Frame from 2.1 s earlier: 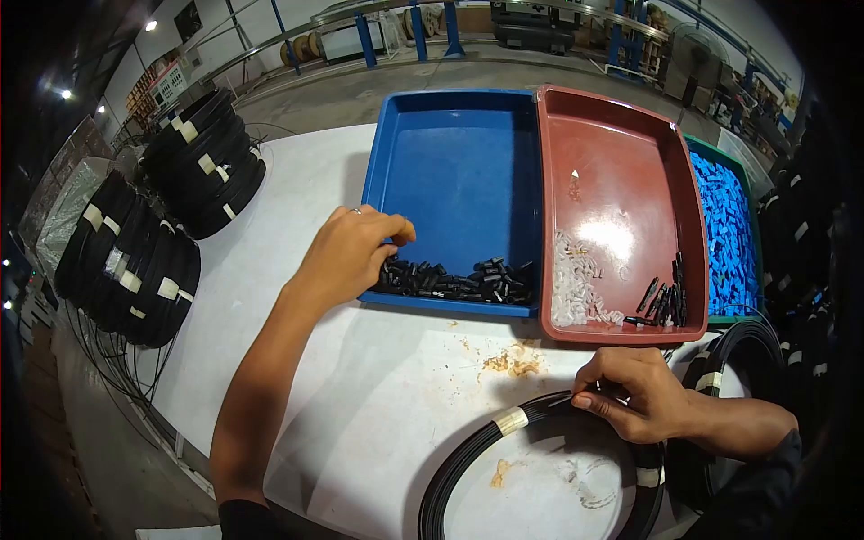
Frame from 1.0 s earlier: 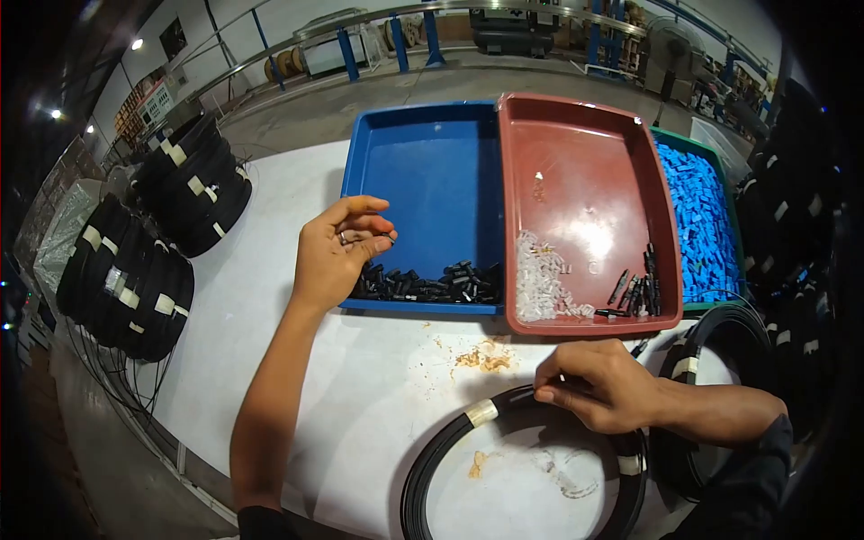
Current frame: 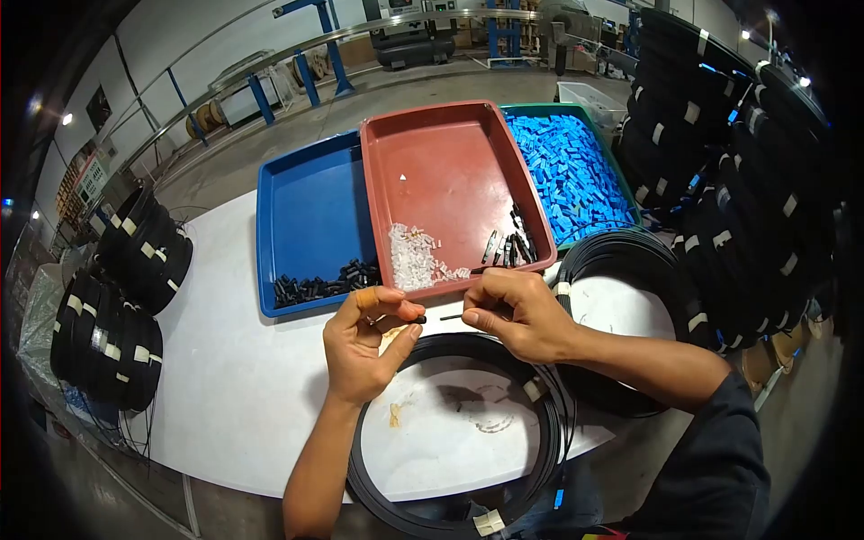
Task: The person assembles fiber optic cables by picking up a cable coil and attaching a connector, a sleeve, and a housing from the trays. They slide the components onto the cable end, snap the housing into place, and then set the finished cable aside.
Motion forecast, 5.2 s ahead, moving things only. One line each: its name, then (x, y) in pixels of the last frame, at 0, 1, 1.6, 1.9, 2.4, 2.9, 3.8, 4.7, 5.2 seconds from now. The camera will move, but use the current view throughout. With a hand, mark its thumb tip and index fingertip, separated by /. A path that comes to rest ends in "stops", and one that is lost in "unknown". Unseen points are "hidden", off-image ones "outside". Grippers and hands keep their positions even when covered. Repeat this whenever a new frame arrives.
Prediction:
black fiber optic cable coil: (459, 346) (415, 341) stops
left hand: (418, 332)/(399, 294) (290, 273)/(296, 261) (329, 269)/(331, 262) (329, 269)/(334, 260) (330, 269)/(347, 259) (346, 275)/(357, 272) (316, 293)/(340, 288) (327, 280)/(330, 273) (332, 285)/(344, 278)
right hand: (466, 318)/(475, 313) (465, 328)/(469, 320) stops

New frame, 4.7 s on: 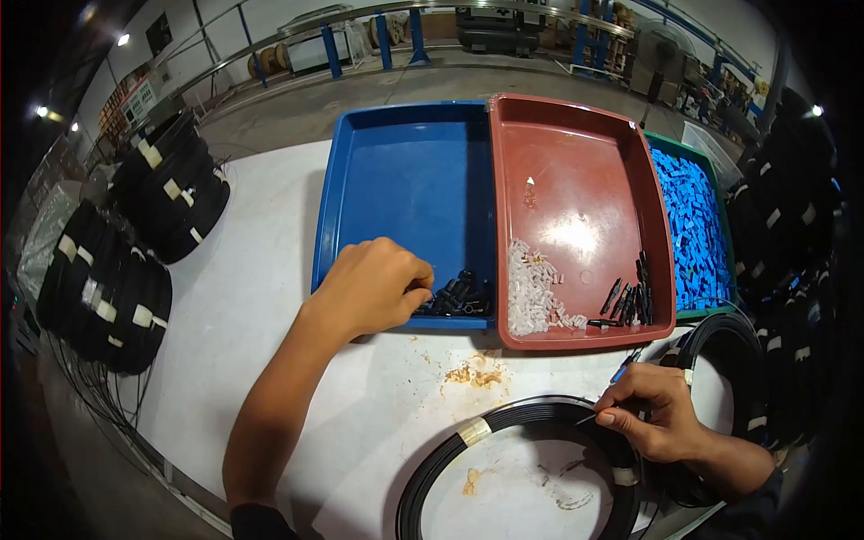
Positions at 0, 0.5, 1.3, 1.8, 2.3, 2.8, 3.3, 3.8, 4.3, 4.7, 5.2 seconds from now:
black fiber optic cable coil: (531, 410) (530, 409) (544, 416) (539, 417) (594, 437) (609, 439) (611, 432) (612, 432) (611, 433) (615, 440) (617, 447)
short black connector sleeve: hidden hidden hidden hidden (583, 368) (597, 386) (601, 401) (602, 407) (600, 409) (615, 418) hidden
left hand: (419, 295)/(422, 285) (421, 301)/(438, 295) (418, 307)/(429, 292) (423, 296)/(427, 289) (576, 374)/(577, 360) (594, 396)/(592, 380) (593, 410)/(599, 397) (595, 415)/(603, 406) (592, 416)/(601, 405) (602, 427)/(615, 417) (589, 424)/(596, 428)
right hand: (598, 417)/(603, 409) (596, 417)/(600, 409) (599, 429)/(603, 418) (602, 437)/(602, 428) (643, 402)/(645, 392) (642, 397)/(639, 395) (637, 400)/(637, 397) (635, 402)/(636, 397) (634, 409)/(635, 402) (626, 418)/(629, 407) (617, 438)/(625, 411)

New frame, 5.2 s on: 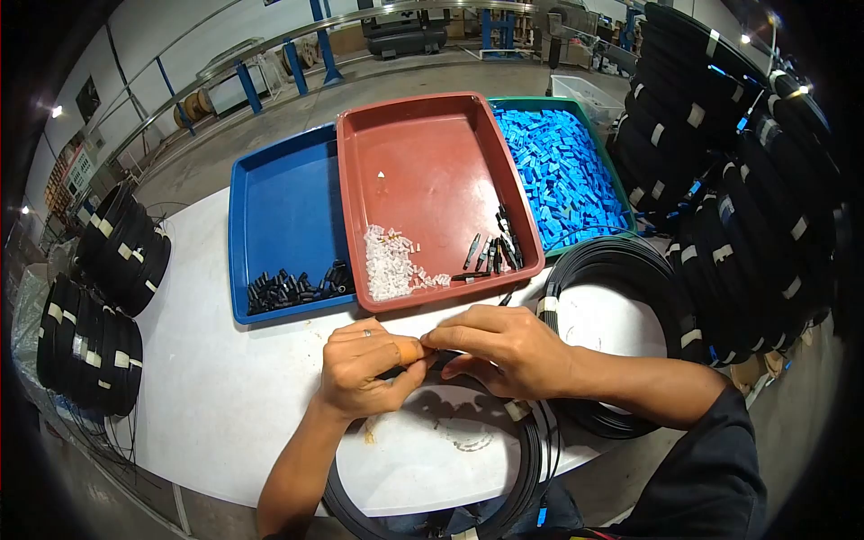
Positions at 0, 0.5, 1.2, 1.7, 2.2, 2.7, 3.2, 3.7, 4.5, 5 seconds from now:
black fiber optic cable coil: (452, 374) (453, 375) (422, 351) (428, 342) (422, 353) (435, 369) stops
long black connector body: hidden hidden hidden hidden (441, 216) (410, 302) (419, 317) (431, 329) (426, 328) (414, 314)
left hand: (422, 356)/(423, 357) (427, 367)/(426, 366) (481, 260)/(487, 246) (479, 245)/(471, 238) (443, 235)/(432, 211) (417, 296)/(406, 295) (432, 331)/(415, 309) (428, 343)/(414, 340) (434, 335)/(434, 314) (423, 323)/(423, 296)
right hand: (450, 366)/(434, 336) (455, 364)/(443, 353) (465, 392)/(455, 373) (455, 394)/(455, 381) (455, 351)/(453, 339) (457, 341)/(450, 336) (459, 338)/(455, 328) (454, 338)/(456, 328) (456, 338)/(456, 329) (458, 358)/(454, 348)

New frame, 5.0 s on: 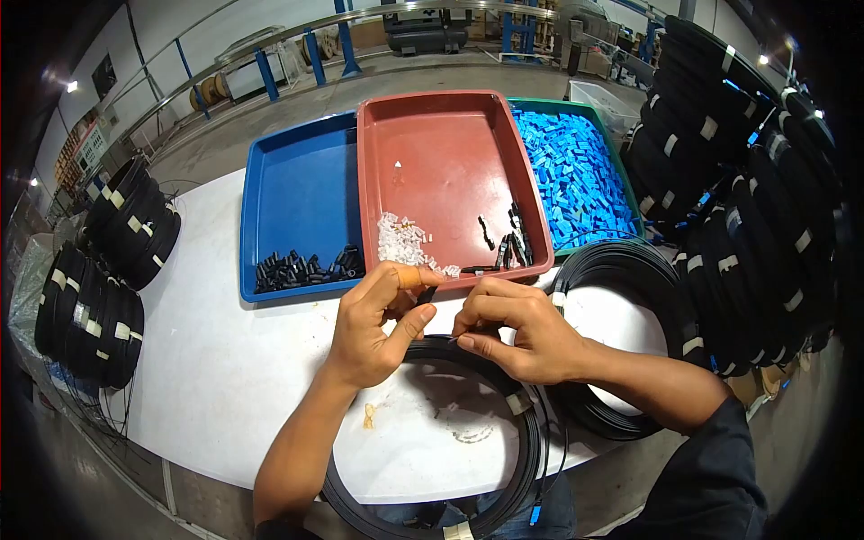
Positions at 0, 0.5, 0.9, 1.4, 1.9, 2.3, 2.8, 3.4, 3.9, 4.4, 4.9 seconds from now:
black fiber optic cable coil: (441, 348) (445, 350) (446, 348) (437, 351) (328, 385) (330, 384) (329, 384) (332, 382) (333, 383) (333, 381) (448, 358)
long black connector body: (425, 297) (437, 308) (424, 304) (443, 311) hidden hidden hidden (429, 320) (429, 333) (423, 329) (417, 325)
left hand: (433, 307)/(436, 280) (436, 319)/(427, 287) (427, 304)/(410, 273) (417, 312)/(433, 294) (455, 334)/(454, 316) (448, 333)/(451, 317) (448, 335)/(446, 321) (451, 335)/(442, 304) (452, 331)/(443, 319) (453, 340)/(447, 334) (442, 321)/(436, 315)
right hand: (466, 344)/(462, 333) (465, 342)/(457, 333) (474, 308)/(474, 299) (476, 315)/(477, 315) (467, 322)/(467, 318) (473, 324)/(467, 318) (474, 326)/(468, 321) (479, 325)/(470, 317) (480, 327)/(471, 317) (480, 329)/(473, 319) (476, 325)/(480, 302)

